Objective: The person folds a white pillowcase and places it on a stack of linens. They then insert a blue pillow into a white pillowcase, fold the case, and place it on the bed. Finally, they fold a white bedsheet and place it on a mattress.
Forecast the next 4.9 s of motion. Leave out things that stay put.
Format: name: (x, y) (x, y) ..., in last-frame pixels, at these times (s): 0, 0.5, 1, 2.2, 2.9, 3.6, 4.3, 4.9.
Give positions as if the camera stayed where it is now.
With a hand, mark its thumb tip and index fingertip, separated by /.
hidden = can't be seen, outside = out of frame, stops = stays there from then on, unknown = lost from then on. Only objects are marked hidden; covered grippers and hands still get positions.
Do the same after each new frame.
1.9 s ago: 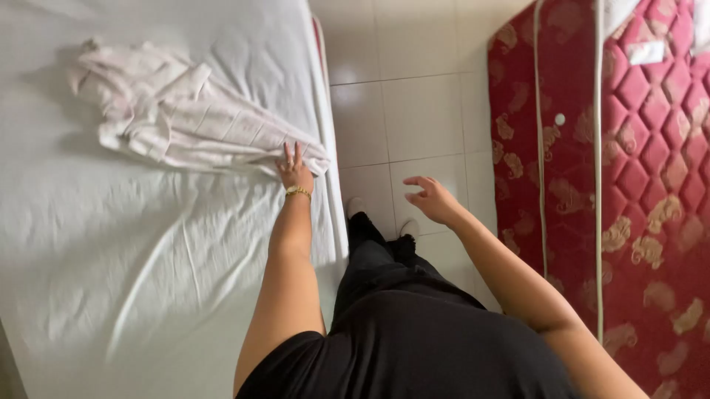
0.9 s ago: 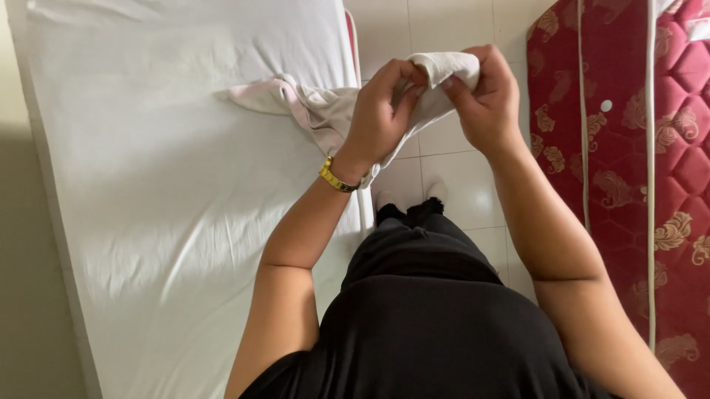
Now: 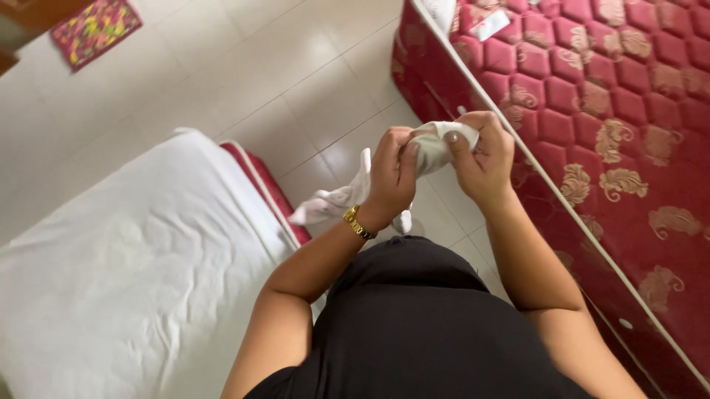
white and pale pink cloth: (357, 191) (514, 163) (517, 143) (516, 168) (562, 174) (416, 129) (406, 112) (405, 122)
left hand: (417, 144)/(418, 141) (522, 133)/(515, 117) (454, 131)/(460, 125) (465, 122)/(473, 113) (499, 125)/(504, 125) (426, 98)/(429, 92) (414, 96)/(415, 88) (410, 104)/(419, 99)
right hand: (451, 130)/(458, 126) (529, 100)/(536, 98) (667, 86)/(658, 93) (572, 155)/(583, 151) (652, 194)/(654, 197) (444, 115)/(448, 109) (420, 109)/(422, 97) (426, 113)/(431, 107)

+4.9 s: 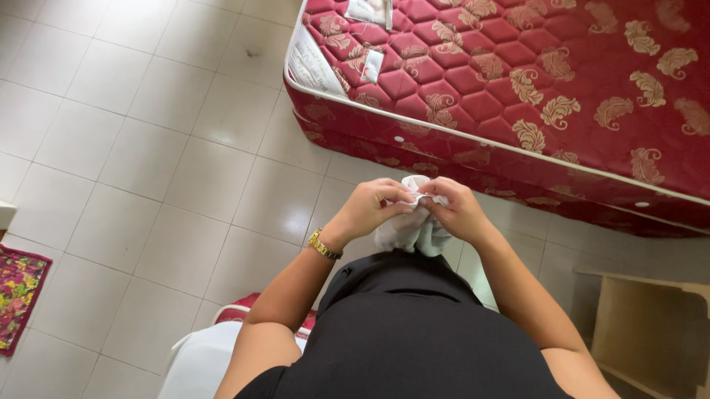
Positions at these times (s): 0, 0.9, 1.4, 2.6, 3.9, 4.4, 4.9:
white and pale pink cloth: (413, 224) (407, 228) (423, 202) (395, 221) (386, 219) (396, 228) (404, 223)
left hand: (408, 209)/(412, 201) (407, 206)/(403, 193) (398, 217)/(411, 217) (393, 203)/(397, 189) (395, 194)/(389, 191) (404, 198)/(399, 193) (404, 201)/(399, 195)
right hand: (420, 202)/(420, 194) (414, 201)/(412, 197) (450, 166)/(451, 156) (402, 204)/(403, 194) (403, 203)/(402, 181) (412, 195)/(412, 185) (413, 196)/(415, 181)

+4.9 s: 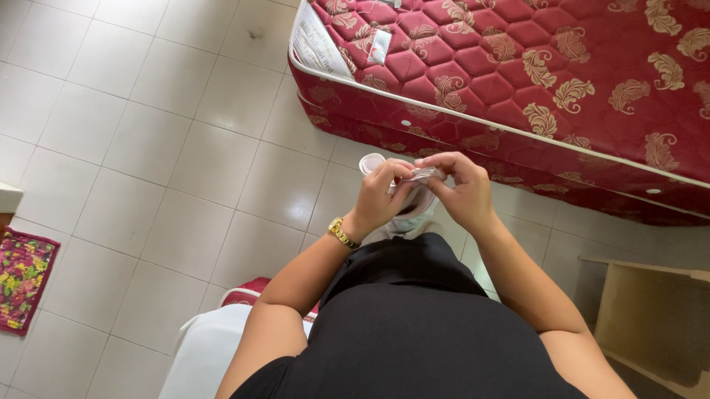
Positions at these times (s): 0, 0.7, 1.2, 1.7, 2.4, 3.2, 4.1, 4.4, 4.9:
white and pale pink cloth: (413, 205) (412, 205) (414, 201) (444, 203) (534, 256) (661, 68) (574, 63) (594, 44) (538, 73)
left hand: (413, 182)/(408, 176) (410, 186)/(402, 177) (397, 181)/(397, 178) (392, 179)/(387, 166) (424, 197)/(431, 195) outside (494, 84)/(485, 88) (551, 7)/outside (465, 96)/(444, 81)
right hand: (422, 177)/(425, 161) (420, 180)/(425, 172) (441, 174)/(446, 171) (502, 193)/(509, 190) (609, 240)/(618, 239) outside (614, 136)/(613, 133) (675, 52)/(682, 42) (547, 177)/(546, 178)

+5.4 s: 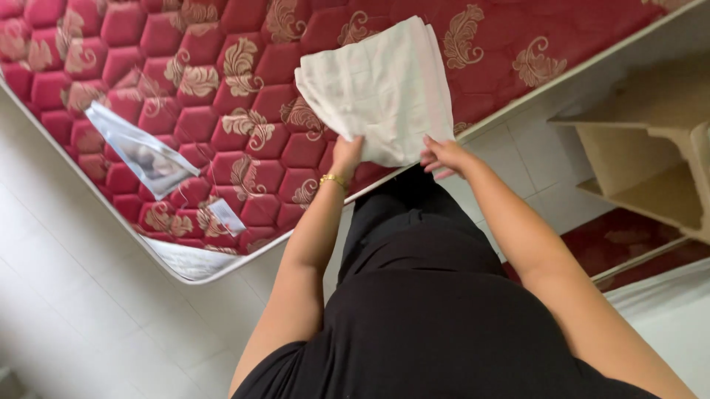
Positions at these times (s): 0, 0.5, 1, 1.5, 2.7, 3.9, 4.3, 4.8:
white and pale pink cloth: (379, 94) (463, 145) outside outside outside stops
left hand: (362, 136)/(358, 134) (494, 165)/(490, 143) outside unknown
right hand: (423, 141)/(424, 151) (539, 181)/(569, 174) outside outside outside (709, 387)/(691, 379) outside outside

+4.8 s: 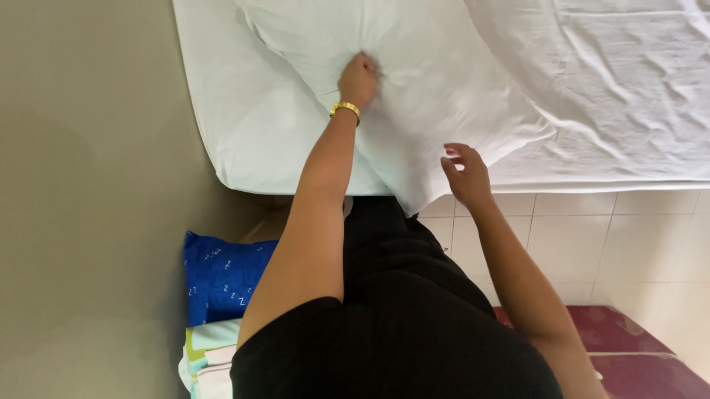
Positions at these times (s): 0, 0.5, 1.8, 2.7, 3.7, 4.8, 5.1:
white pillowcase: (405, 83) (400, 80) (555, 263) (700, 347) (524, 277) (465, 221) (467, 229)
blue pillow with Z pattern: hidden hidden (503, 189) (683, 249) (558, 271) (513, 229) (500, 247)
left hand: (369, 63)/(368, 65) (357, 69)/(350, 74) (534, 241)/(520, 221) (676, 275)/(650, 251) unknown
right hand: (447, 158)/(450, 146) (427, 146)/(430, 136) (623, 159)/(618, 163) outside (591, 220)/(665, 196) (611, 175)/(613, 176) unknown

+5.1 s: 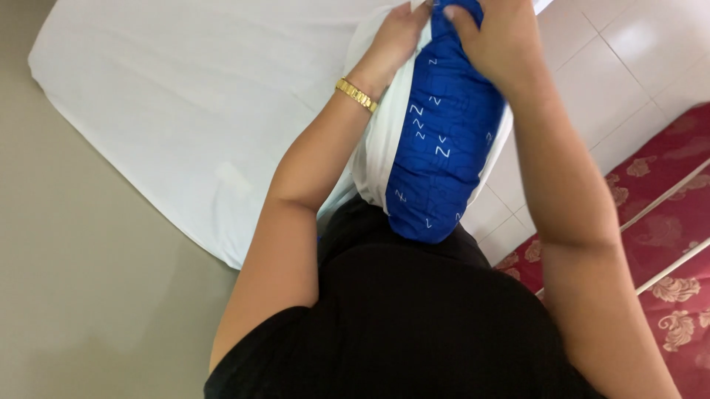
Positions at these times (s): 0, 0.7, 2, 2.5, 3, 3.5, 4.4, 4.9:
white pillowcase: (379, 139) (355, 75) (376, 37) outside outside (344, 27) outside outside
blue pillow with Z pattern: (444, 133) (478, 82) (440, 114) (452, 68) outside (464, 20) (449, 6) outside

